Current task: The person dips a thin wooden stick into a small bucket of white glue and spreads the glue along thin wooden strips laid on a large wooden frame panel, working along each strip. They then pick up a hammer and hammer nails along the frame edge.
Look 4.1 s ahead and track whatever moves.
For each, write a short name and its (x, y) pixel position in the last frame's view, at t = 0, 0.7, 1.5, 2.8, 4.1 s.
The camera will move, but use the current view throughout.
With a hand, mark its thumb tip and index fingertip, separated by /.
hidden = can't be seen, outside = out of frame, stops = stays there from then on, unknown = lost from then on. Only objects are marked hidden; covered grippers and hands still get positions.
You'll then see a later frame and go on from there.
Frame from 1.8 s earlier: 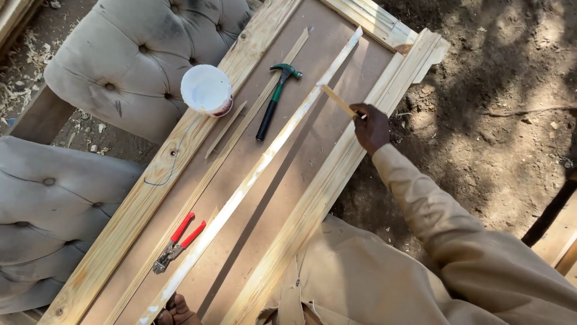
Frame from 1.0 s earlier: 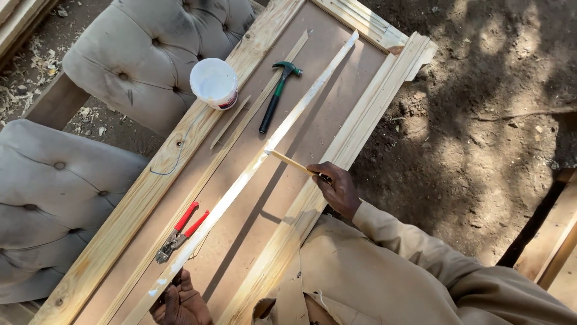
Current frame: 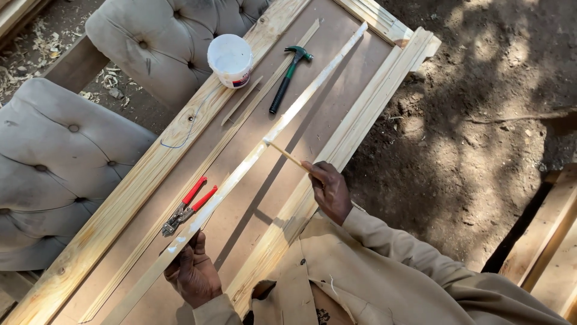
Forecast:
long thin wooden strip with mitred ends and white coating: (235, 178) (222, 192) (218, 193) (203, 182) (209, 194)
short flat wooden glue stick: (313, 172) (301, 193) (300, 197) (258, 244) (285, 208)
left hand: (187, 248)/(176, 239) (184, 250)/(175, 243) (176, 255)/(170, 241) (191, 211)/(183, 208) (190, 221)/(187, 217)
right hand: (312, 174)/(303, 161) (303, 192)/(292, 179) (297, 194)/(290, 180) (266, 247)/(248, 232) (286, 210)/(273, 195)

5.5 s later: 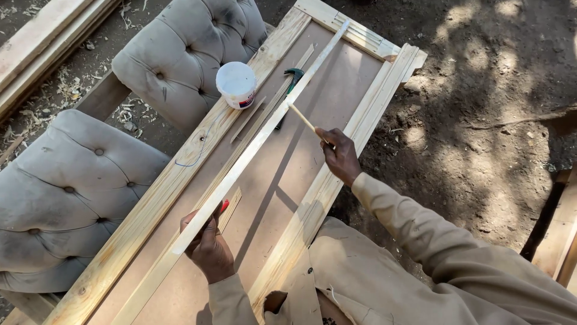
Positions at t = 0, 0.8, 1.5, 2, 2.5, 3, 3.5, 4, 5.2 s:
long thin wooden strip with mitred ends and white coating: (234, 172) (241, 152) (242, 146) (249, 146) (246, 154) (239, 159) (233, 164) (231, 159) (232, 198)
short flat wooden glue stick: (325, 140) (322, 125) (335, 92) (285, 48) (258, 66) (272, 69) (270, 73) (262, 196) outside
left hand: (211, 213)/(208, 213) (205, 202)/(198, 202) (198, 198)/(192, 197) (206, 211)/(198, 208) (209, 216)/(205, 212) (206, 214)/(200, 210) (205, 215)/(199, 209) (204, 215)/(196, 208) (222, 222)/(216, 215)
right hand: (324, 142)/(316, 128) (321, 123)/(314, 114) (339, 94)/(331, 82) (263, 49)/(267, 58) (242, 69)/(240, 72) (257, 74)/(254, 72) (270, 74)/(268, 75) (268, 197)/(260, 191) outside

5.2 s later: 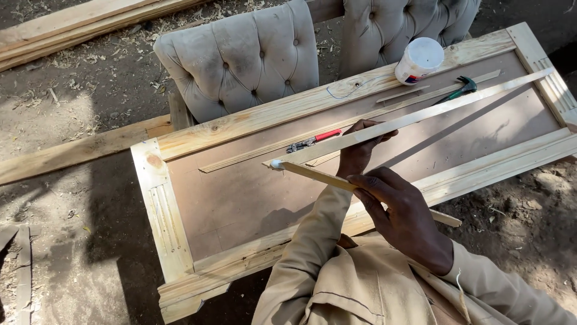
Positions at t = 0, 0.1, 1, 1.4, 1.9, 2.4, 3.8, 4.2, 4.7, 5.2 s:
long thin wooden strip with mitred ends and white coating: (410, 119) (410, 118) (409, 113) (408, 115) (405, 111) (404, 113) (403, 118) (399, 117) stops
short flat wooden glue stick: (362, 190) (364, 191) (407, 175) (419, 173) (409, 181) (402, 185) (358, 214) (341, 209) (352, 196) (344, 199)
right hand: (359, 190)/(347, 179) (360, 190)/(348, 180) (403, 176)/(395, 164) (413, 174)/(408, 161) (406, 189)/(398, 168) (402, 192)/(394, 171) (361, 217)/(349, 203) (345, 220)/(333, 203) (351, 209)/(341, 190) (344, 207)/(333, 194)

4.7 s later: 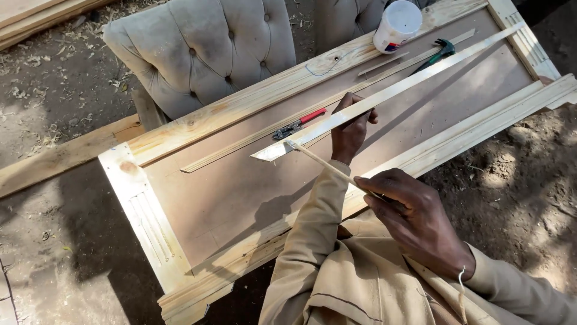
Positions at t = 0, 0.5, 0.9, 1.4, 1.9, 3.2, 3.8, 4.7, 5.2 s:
long thin wooden strip with mitred ends and white coating: (391, 91) (393, 90) (391, 95) (388, 95) (383, 97) (376, 107) (372, 107) (374, 107) (391, 100)
short flat wooden glue stick: (365, 187) (359, 192) (379, 186) (365, 190) (388, 182) (400, 186) (373, 190) (389, 176) (435, 169)
right hand: (366, 202)/(352, 182) (360, 201)/(345, 188) (368, 193)/(356, 178) (367, 196)/(353, 180) (389, 184)/(381, 168) (398, 192)/(387, 168) (381, 195)/(365, 175) (392, 186)/(381, 163) (433, 180)/(413, 148)

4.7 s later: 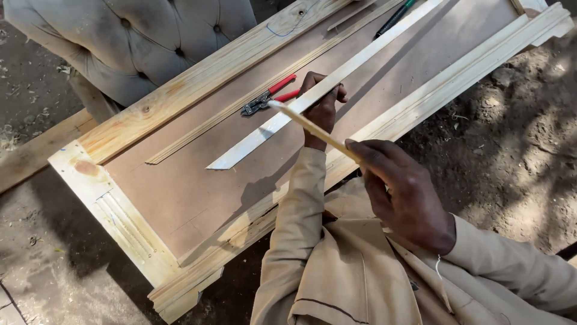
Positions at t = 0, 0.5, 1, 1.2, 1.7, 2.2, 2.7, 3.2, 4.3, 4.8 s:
long thin wooden strip with mitred ends and white coating: (342, 72) (359, 62) (359, 67) (358, 60) (363, 41) (375, 37) (374, 31) (360, 27) (369, 26) (386, 29)
short flat wooden glue stick: (359, 158) (412, 141) (396, 146) (415, 129) (433, 34) outside outside outside (447, 54) (443, 98)
left hand: (336, 84)/(333, 87) (348, 78)/(343, 81) (345, 84)/(343, 89) (338, 81)/(337, 86) (327, 76)/(325, 78) (331, 78)/(328, 76) (323, 74)/(320, 73) (321, 62)/(318, 59) (329, 63)/(325, 58) (349, 62)/(344, 58)
right hand: (363, 168)/(348, 145) (410, 153)/(386, 120) (399, 150)/(378, 119) (406, 141)/(391, 109) (437, 50)/(416, 24) outside outside outside (449, 56)/(440, 46) (433, 96)/(423, 82)

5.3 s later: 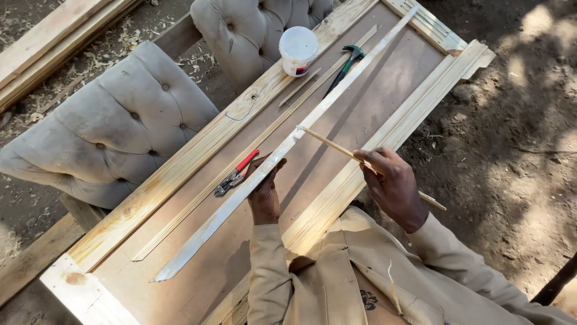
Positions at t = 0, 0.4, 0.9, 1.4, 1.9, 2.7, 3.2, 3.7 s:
long thin wooden strip with mitred ends and white coating: (297, 135) (299, 134) (298, 128) (292, 133) (289, 144) (284, 153) (284, 162) (285, 142)
short flat wooden glue stick: (371, 165) (384, 149) (390, 134) (369, 141) (360, 160) (334, 199) (327, 208) (371, 133)
right hand: (365, 167)/(355, 156) (376, 145)/(367, 136) (382, 134)/(375, 126) (366, 142)/(359, 134) (360, 166)/(348, 154) (338, 203)/(326, 190) (333, 214)/(318, 206) (373, 140)/(366, 122)

